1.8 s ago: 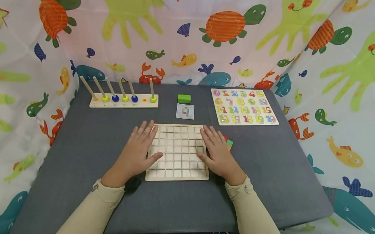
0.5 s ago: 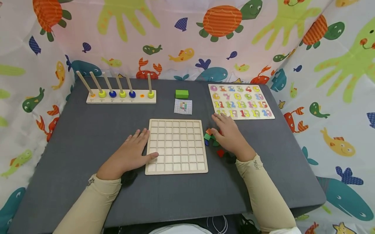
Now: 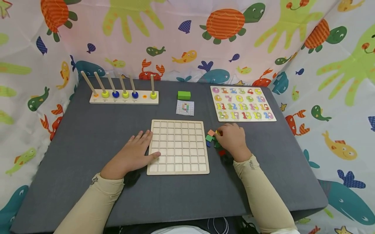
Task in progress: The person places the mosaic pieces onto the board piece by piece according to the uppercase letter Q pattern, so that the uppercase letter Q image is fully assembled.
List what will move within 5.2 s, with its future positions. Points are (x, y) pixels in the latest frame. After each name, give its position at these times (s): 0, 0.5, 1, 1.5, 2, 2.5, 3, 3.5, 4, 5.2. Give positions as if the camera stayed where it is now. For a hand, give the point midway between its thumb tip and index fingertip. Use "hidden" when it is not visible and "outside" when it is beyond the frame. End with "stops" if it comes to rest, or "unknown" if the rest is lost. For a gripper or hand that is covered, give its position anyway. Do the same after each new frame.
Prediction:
yellow quarter-circle mosaic piece: (217, 133) (211, 127) (176, 130) (169, 131) stops
red square mosaic piece: (224, 134) (224, 134) (224, 134) (224, 134) (224, 134) (224, 134) (224, 134) (224, 134) (223, 134) (185, 128)
right hand: (217, 133) (211, 126) (177, 130) (171, 131) (172, 131) (172, 133) (191, 123) (224, 135) (221, 134) (186, 131)

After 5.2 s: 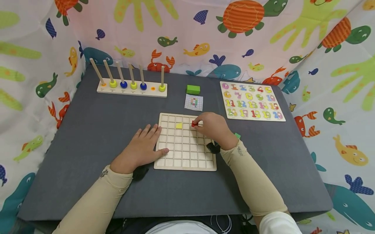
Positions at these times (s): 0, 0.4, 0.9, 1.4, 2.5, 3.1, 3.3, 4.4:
red square mosaic piece: (194, 124) (186, 126) stops
yellow quarter-circle mosaic piece: hidden hidden hidden (228, 138) (201, 131) (193, 127) stops
right hand: (195, 127) (187, 129) (210, 118) (229, 136) (204, 131) (194, 129) (202, 124) (221, 130)

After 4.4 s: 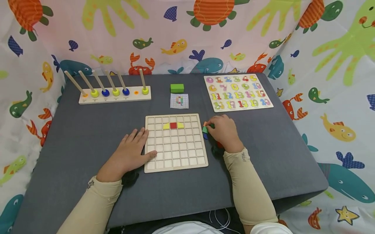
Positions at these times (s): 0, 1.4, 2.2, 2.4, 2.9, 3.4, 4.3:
orange square mosaic piece: (206, 124) (206, 123) (188, 132) (185, 133) (167, 134) stops
right hand: (208, 126) (209, 124) (191, 134) (189, 136) (172, 138) (180, 128) (225, 136)

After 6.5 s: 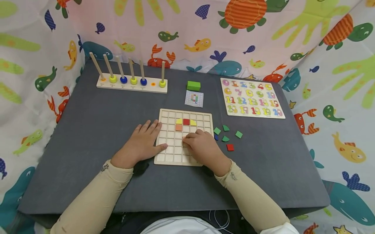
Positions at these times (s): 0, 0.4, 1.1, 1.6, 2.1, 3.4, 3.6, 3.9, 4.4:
green square mosaic piece: (239, 135) (239, 135) (239, 135) (241, 132) (243, 130) (195, 130) stops
right hand: (186, 144) (182, 145) (190, 137) (235, 120) (241, 129) (219, 122) (222, 127) (220, 130) (221, 130)

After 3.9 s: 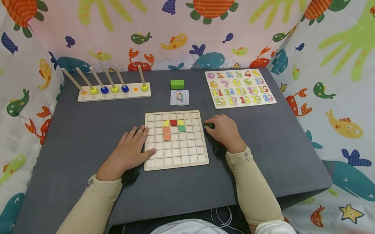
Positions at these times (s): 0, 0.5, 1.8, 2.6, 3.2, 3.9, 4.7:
green square mosaic piece: (207, 125) (206, 125) (181, 136) stops
right hand: (206, 125) (207, 126) (184, 140) (184, 138) (217, 112) (200, 126) (223, 135)

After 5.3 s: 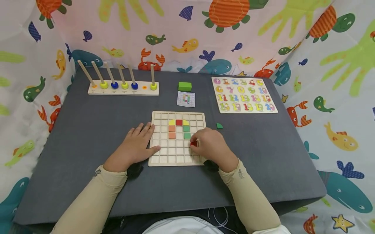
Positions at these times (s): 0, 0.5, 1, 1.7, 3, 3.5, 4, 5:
red square mosaic piece: (193, 143) (179, 143) stops
green quarter-circle mosaic piece: (219, 126) (219, 126) hidden hidden (186, 143) (187, 142) (187, 142) hidden
green quarter-circle mosaic piece: (225, 134) (225, 134) (225, 134) (225, 134) (225, 134) (219, 134) (201, 131) (172, 142)
right hand: (194, 145) (180, 146) (214, 120) (209, 120) (188, 143) (219, 133) (201, 134) unknown

